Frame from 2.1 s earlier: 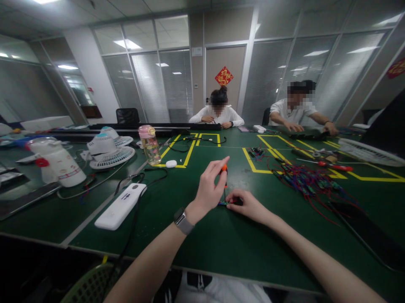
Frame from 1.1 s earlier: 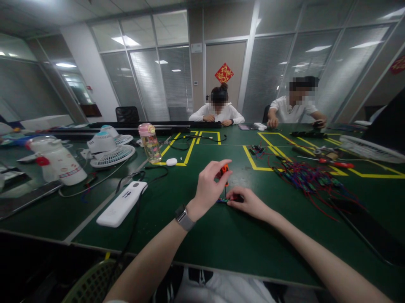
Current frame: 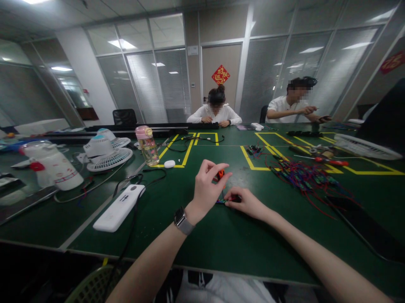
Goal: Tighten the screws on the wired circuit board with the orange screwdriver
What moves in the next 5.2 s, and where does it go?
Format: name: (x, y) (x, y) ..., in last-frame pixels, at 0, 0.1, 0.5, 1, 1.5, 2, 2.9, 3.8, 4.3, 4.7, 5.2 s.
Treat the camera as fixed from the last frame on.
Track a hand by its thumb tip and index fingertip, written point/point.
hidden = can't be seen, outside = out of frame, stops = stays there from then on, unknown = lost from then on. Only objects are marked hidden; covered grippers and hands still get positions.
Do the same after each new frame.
left hand: (230, 173)/(229, 165) (226, 172)/(230, 162) (225, 171)/(227, 160) (223, 171)/(228, 155) (223, 170)/(227, 156) (228, 174)/(231, 159) (223, 171)/(227, 158) (227, 171)/(232, 162) (228, 173)/(232, 158) stops

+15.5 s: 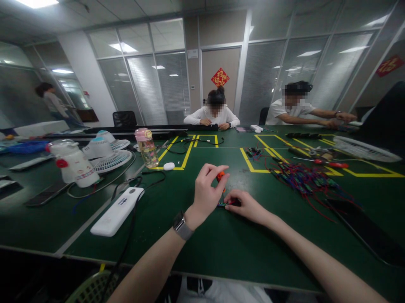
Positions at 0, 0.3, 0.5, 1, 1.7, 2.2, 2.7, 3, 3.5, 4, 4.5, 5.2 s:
left hand: (227, 174)/(228, 167) (225, 175)/(231, 163) (225, 174)/(228, 164) (219, 171)/(226, 159) (226, 174)/(227, 167) (221, 173)/(228, 163) (219, 171)/(222, 157) (221, 172)/(226, 161) (221, 173)/(226, 159) (224, 173)/(227, 163) (227, 175)/(229, 168) (224, 173)/(228, 165)

